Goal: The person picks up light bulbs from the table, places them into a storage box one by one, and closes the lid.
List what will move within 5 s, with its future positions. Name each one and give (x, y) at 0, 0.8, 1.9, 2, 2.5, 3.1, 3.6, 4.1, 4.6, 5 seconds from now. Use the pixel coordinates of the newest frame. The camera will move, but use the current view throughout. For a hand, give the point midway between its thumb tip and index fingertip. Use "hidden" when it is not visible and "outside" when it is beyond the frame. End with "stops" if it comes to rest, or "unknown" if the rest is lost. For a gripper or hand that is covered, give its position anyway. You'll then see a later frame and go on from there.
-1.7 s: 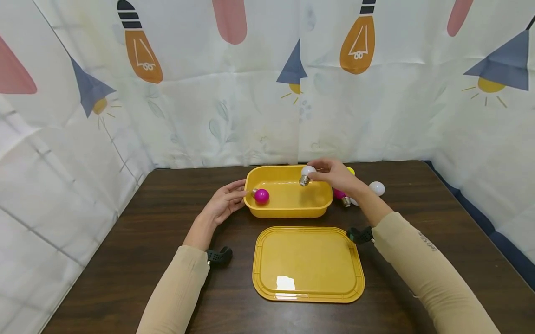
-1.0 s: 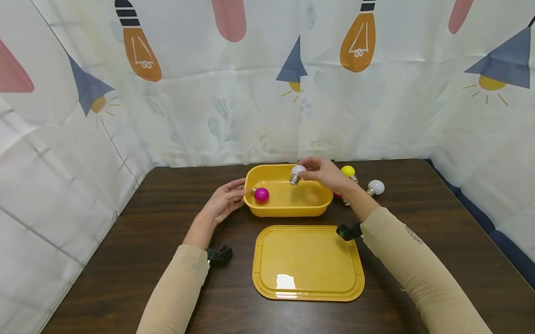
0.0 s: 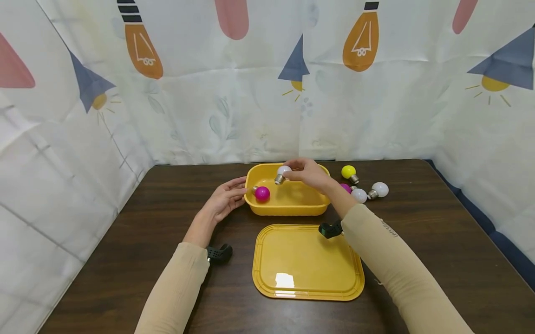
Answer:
white light bulb: (283, 173) (276, 175) (270, 183) stops
right hand: (275, 171) (267, 173) (260, 181) (260, 181) (260, 179) (261, 180) (266, 179) (273, 177) (281, 171) (287, 171)

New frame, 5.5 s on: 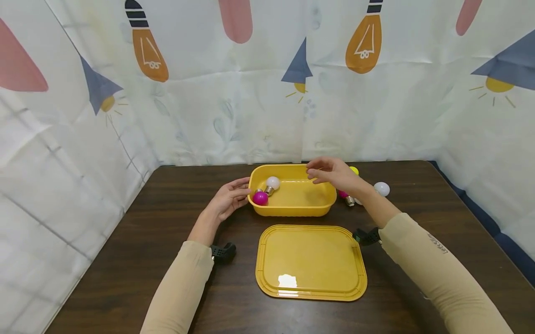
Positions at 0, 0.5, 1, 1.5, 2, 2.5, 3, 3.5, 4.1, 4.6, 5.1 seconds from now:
right hand: (301, 171) (314, 168) (324, 169) (336, 169) (348, 170) (360, 169) (374, 168) (383, 171) (388, 176) (385, 181) (376, 182)

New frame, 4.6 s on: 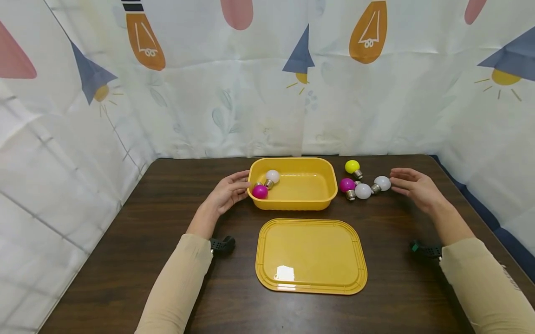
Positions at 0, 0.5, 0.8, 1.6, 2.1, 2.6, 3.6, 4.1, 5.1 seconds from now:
white light bulb: (380, 184) (380, 184) (381, 184) (382, 184) (384, 184) (385, 183) (379, 178) (372, 176) (352, 171)
right hand: (387, 176) (378, 177) (378, 177) (376, 180) (377, 180) (381, 179) (374, 174) (368, 173) (348, 168)

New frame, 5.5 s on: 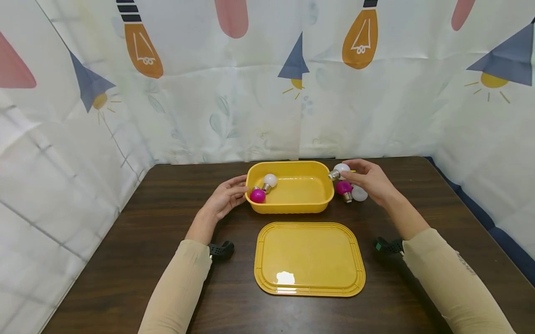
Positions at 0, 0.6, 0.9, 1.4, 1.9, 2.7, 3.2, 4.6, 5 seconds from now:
white light bulb: (340, 172) (336, 172) (332, 173) (325, 172) (318, 173) (307, 173) (300, 175) (288, 180) (284, 182)
right hand: (336, 168) (331, 168) (327, 171) (320, 171) (313, 171) (301, 171) (294, 172) (281, 177) (278, 179)

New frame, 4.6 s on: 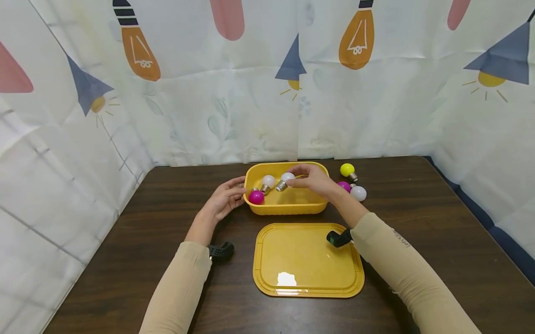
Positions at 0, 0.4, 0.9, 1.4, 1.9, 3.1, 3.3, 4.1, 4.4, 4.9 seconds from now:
white light bulb: (286, 181) (282, 183) (276, 185) (273, 188) (271, 189) (272, 193) stops
right hand: (279, 178) (276, 181) (268, 183) (264, 186) (262, 188) (262, 192) (263, 192) (270, 188) (276, 184) (285, 177)

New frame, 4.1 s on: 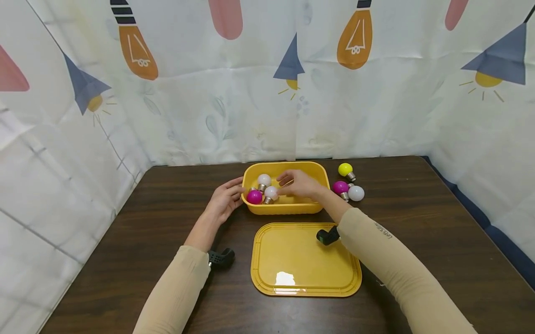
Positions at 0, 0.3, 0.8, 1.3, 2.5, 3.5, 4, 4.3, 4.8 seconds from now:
right hand: (269, 188) (274, 184) (283, 177) (289, 173) (322, 162) (340, 161) (344, 162) (344, 164) (341, 166)

